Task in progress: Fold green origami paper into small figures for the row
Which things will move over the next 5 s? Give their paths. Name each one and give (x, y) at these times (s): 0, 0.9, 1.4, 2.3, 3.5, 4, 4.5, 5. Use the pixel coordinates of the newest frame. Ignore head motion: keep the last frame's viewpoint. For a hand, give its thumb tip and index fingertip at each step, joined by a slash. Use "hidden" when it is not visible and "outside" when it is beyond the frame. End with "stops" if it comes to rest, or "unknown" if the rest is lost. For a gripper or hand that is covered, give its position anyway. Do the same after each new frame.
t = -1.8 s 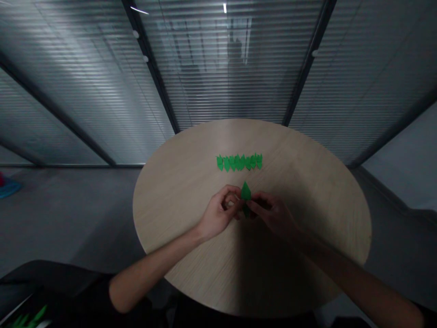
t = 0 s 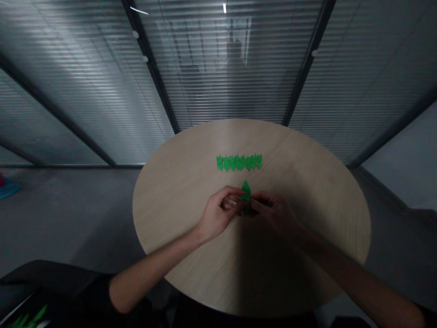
left hand: (246, 204)/(244, 197) (246, 205)/(243, 195) (246, 199)/(244, 202) (246, 202)/(244, 206) (245, 204)/(249, 196) (245, 203)/(247, 195) (245, 203)/(249, 200) (244, 202)/(248, 201)

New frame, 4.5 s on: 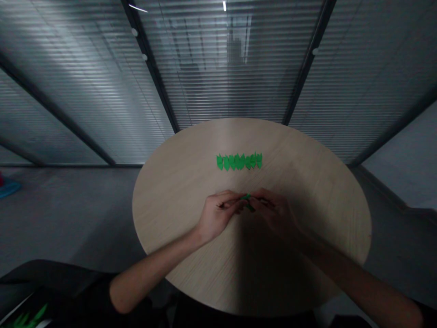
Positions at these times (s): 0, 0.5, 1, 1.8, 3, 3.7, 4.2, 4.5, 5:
left hand: (245, 202)/(249, 199) (244, 202)/(249, 200) (245, 201)/(247, 203) (245, 202)/(246, 204) (244, 199)/(243, 198) (243, 196)/(242, 184) (242, 198)/(234, 190) (243, 198)/(236, 194) (244, 205)/(243, 199)

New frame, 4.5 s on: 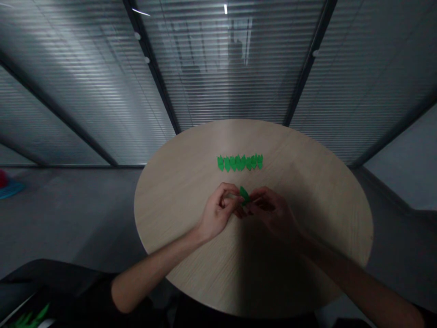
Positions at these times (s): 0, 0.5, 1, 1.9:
left hand: (243, 199)/(237, 195) (245, 206)/(244, 200) (247, 206)/(243, 206) (248, 205)/(243, 207)

